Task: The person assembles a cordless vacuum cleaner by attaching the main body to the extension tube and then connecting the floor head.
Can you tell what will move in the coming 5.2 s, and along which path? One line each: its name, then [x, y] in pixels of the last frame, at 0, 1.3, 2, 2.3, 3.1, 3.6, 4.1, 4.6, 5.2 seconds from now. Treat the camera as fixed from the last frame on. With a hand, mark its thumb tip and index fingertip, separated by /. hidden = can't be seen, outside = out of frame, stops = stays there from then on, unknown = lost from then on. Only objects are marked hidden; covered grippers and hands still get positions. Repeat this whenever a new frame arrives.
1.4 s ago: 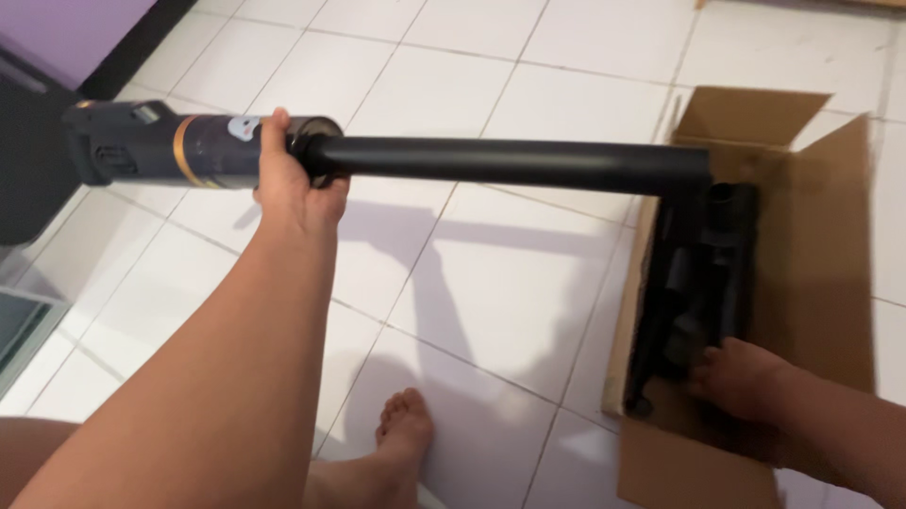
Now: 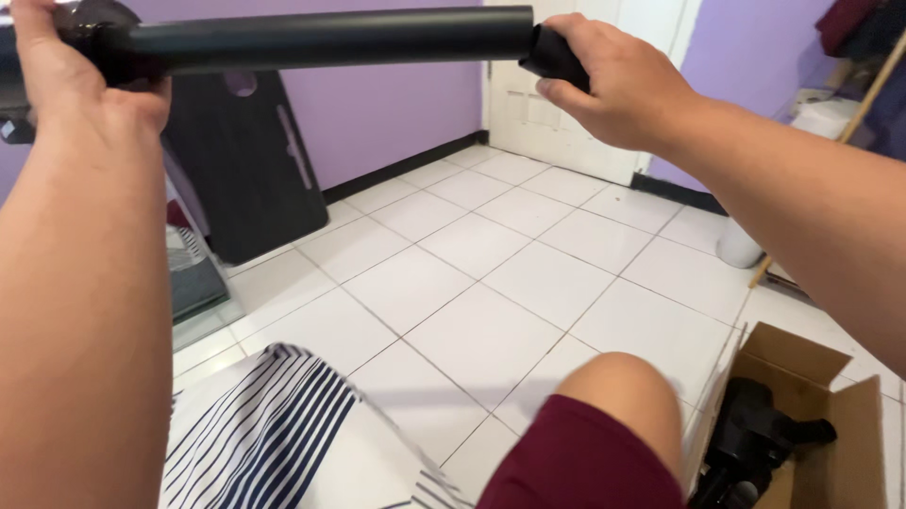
dark vacuum body with attached tube: [106, 42] outside [198, 236] [332, 189] [409, 176] [412, 181] [413, 178] [429, 174] [419, 183]
black extension tube: [555, 54] [555, 249] [780, 245] outside [827, 249] outside outside outside outside
left hand: outside/[67, 26] outside [140, 201]/[164, 208] [290, 162]/[305, 173] [379, 139]/[391, 157] [385, 145]/[386, 173] [390, 142]/[396, 163] [416, 132]/[404, 164] [404, 145]/[410, 162]
right hand: [544, 87]/[549, 30] [380, 282]/[403, 258] [566, 269]/[593, 244] [685, 276]/[721, 261] [769, 271]/[788, 251] [772, 279]/[805, 243] [739, 323]/[805, 283] [783, 351]/[790, 278] [835, 347]/[848, 332]

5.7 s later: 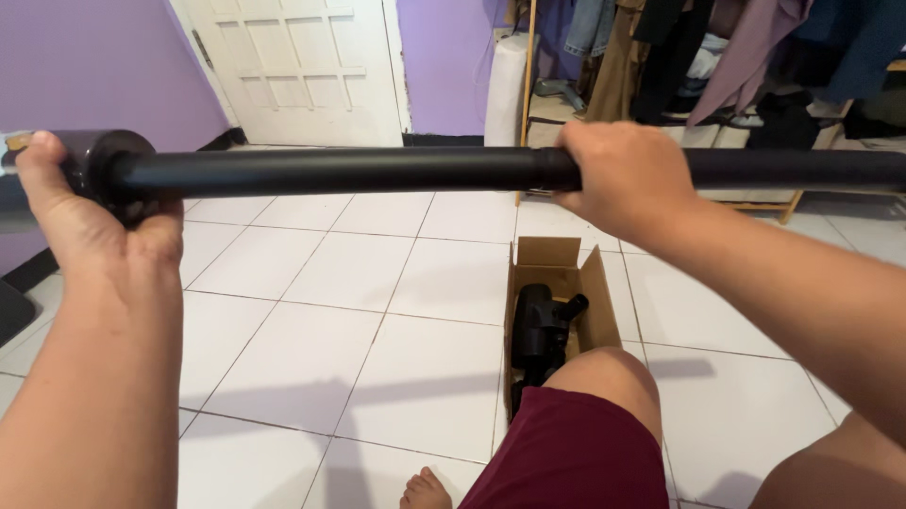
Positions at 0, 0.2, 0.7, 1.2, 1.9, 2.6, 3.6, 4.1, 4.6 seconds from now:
dark vacuum body with attached tube: [113, 173] [141, 170] [178, 196] [220, 298] [169, 300] [143, 243] [190, 273] [239, 284] [285, 219]
black extension tube: [736, 170] [757, 205] [573, 221] [700, 207] [667, 176] [679, 212] [662, 248] [653, 267] [510, 224]
left hand: [35, 136]/[87, 154] [79, 128]/[112, 146] [133, 165]/[163, 179] [322, 243]/[343, 255] [316, 245]/[321, 246] [318, 204]/[317, 214] [318, 243]/[317, 248] [350, 255]/[368, 270] [408, 206]/[422, 220]
right hand: [558, 207]/[569, 172] [571, 206]/[588, 191] [591, 261]/[586, 242] [551, 260]/[544, 255] [520, 230]/[512, 219] [518, 235]/[515, 214] [573, 276]/[556, 268] [565, 291]/[554, 285] [547, 245]/[542, 242]

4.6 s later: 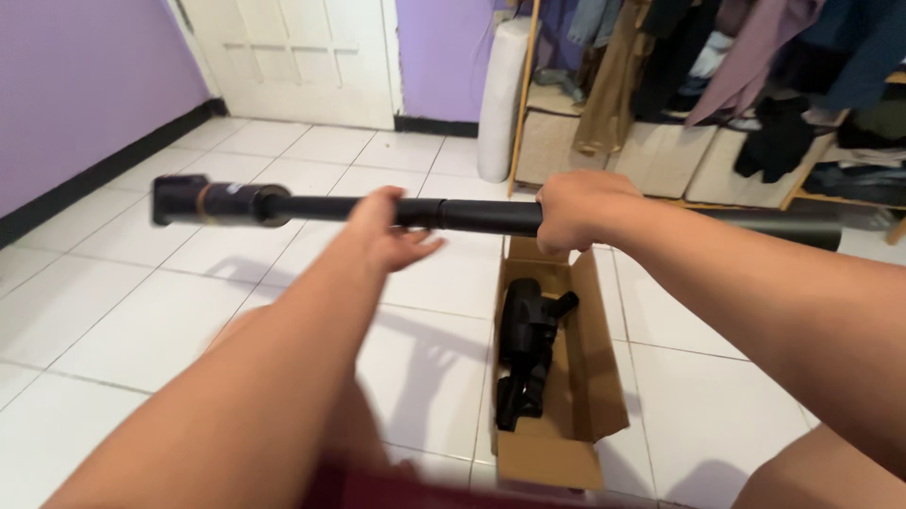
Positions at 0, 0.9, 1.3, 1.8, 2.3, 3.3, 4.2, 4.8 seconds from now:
dark vacuum body with attached tube: [255, 205] [302, 234] [312, 239] [321, 245] [329, 244] [331, 222] [315, 225] [312, 231]
black extension tube: [524, 219] [460, 263] [461, 266] [459, 276] [503, 298] [468, 273] [498, 216] [521, 215]
black vacuum floor head: [528, 322] [528, 322] [528, 322] [528, 322] [528, 322] [547, 316] [654, 252] [755, 256]
left hand: [402, 192]/[416, 208] [464, 300]/[495, 294] [526, 303]/[552, 292] [540, 291]/[556, 288] [507, 285]/[518, 287] [472, 263]/[481, 269] [498, 203]/[514, 204] [519, 199]/[536, 201]
right hand: [567, 246]/[560, 241] [491, 291]/[500, 289] [490, 292]/[501, 291] [475, 304]/[486, 301] [501, 256]/[513, 286] [581, 302]/[578, 305] [655, 154]/[628, 177] [638, 217]/[646, 240]

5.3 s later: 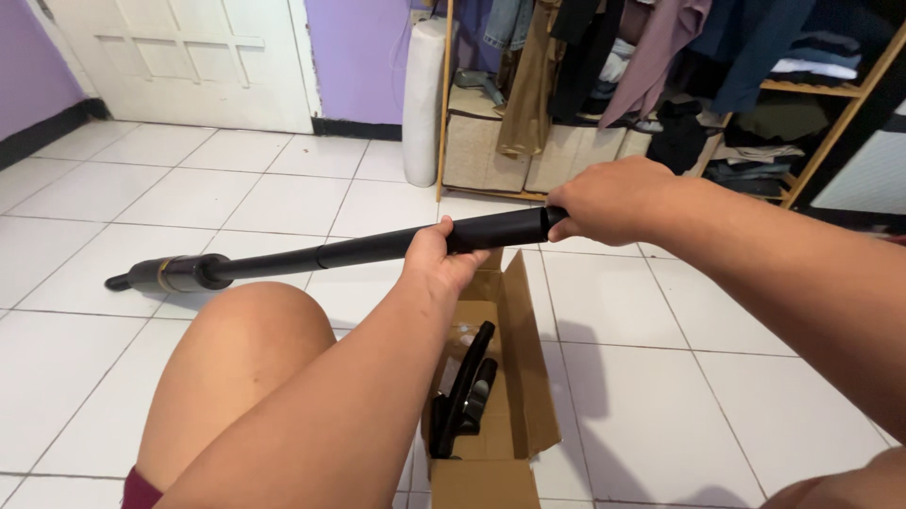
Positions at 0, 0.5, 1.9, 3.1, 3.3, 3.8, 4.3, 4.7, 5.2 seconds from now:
dark vacuum body with attached tube: [195, 273] [195, 280] [189, 298] [168, 307] [171, 301] [162, 318] [167, 332] [167, 320] [142, 307]
black extension tube: [446, 236] [460, 236] [455, 252] [448, 258] [448, 265] [443, 244] [447, 245] [445, 234] [528, 253]
black vacuum floor head: [558, 216] [573, 215] [658, 294] [707, 290] [709, 283] [672, 254] [727, 257] [747, 207] [755, 207]
left hand: [444, 219]/[460, 220] [468, 216]/[479, 222] [481, 230]/[480, 233] [483, 227]/[492, 235] [491, 233]/[488, 238] [473, 208]/[485, 222] [491, 205]/[498, 218] [488, 182]/[494, 194] [468, 243]/[431, 265]
right hand: [549, 242]/[562, 224] [576, 241]/[595, 222] [568, 268]/[569, 199] [621, 231]/[608, 237] [631, 277]/[621, 271] [529, 311]/[539, 294] [621, 164]/[609, 172] [618, 135]/[621, 155] [664, 209]/[637, 217]

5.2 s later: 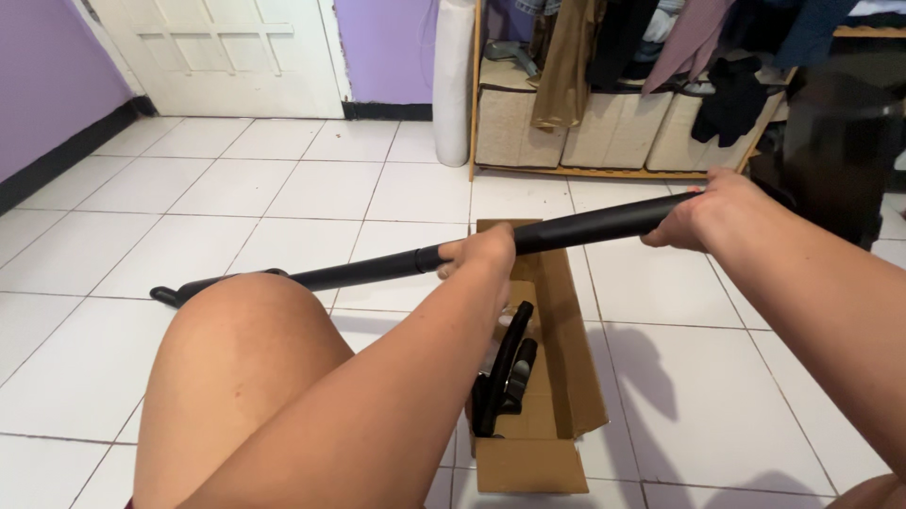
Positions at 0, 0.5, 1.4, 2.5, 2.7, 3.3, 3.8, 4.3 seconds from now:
dark vacuum body with attached tube: [198, 288] [274, 284] [274, 298] [128, 397] [119, 383] [112, 424] [229, 380] [240, 386]
black extension tube: [566, 230] [572, 241] [593, 160] [579, 200] [574, 212] [584, 229] [571, 275] [656, 276]
black vacuum floor head: [828, 163] [862, 168] [895, 95] [843, 127] [831, 142] [824, 146] [836, 169] [840, 154]
left hand: [504, 222]/[467, 246] [512, 297]/[503, 246] [484, 217]/[500, 193] [475, 255]/[488, 246] [472, 260]/[501, 245] [477, 290]/[490, 272] [414, 349]/[414, 334] [471, 350]/[469, 340]
right hand: [716, 179]/[685, 190] [730, 187]/[703, 200] [778, 43]/[758, 59] [721, 96]/[719, 125] [720, 104]/[708, 138] [698, 139]/[700, 160] [731, 181]/[724, 200] [604, 257]/[598, 274]

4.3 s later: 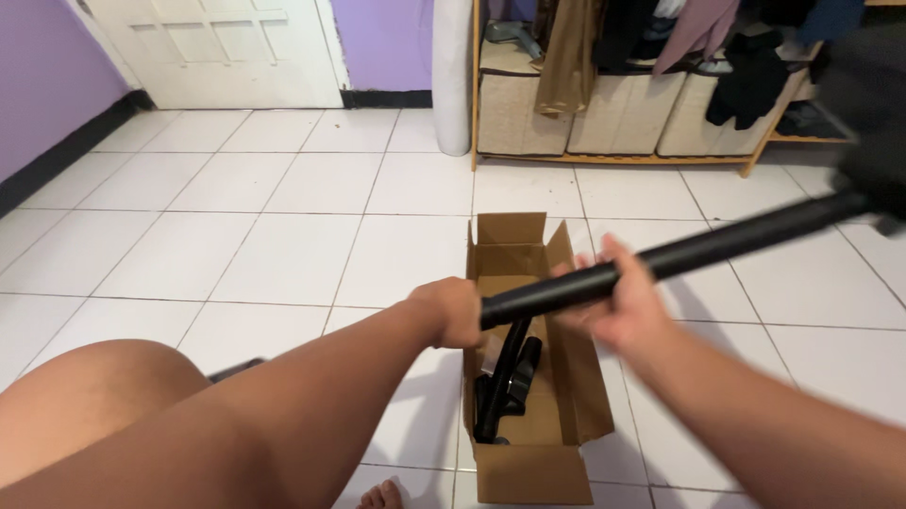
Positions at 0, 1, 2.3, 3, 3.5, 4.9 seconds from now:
dark vacuum body with attached tube: [234, 370] [220, 342] [148, 31] hidden hidden hidden
black extension tube: [665, 260] [745, 255] [780, 20] outside outside outside
black vacuum floor head: [875, 127] hidden outside hidden hidden hidden
left hand: [470, 335]/[469, 324] [373, 338]/[372, 320] [399, 56]/[405, 68] unknown
right hand: [610, 239]/[603, 258] [653, 242]/[647, 250] [696, 18]/[657, 50] outside outside unknown

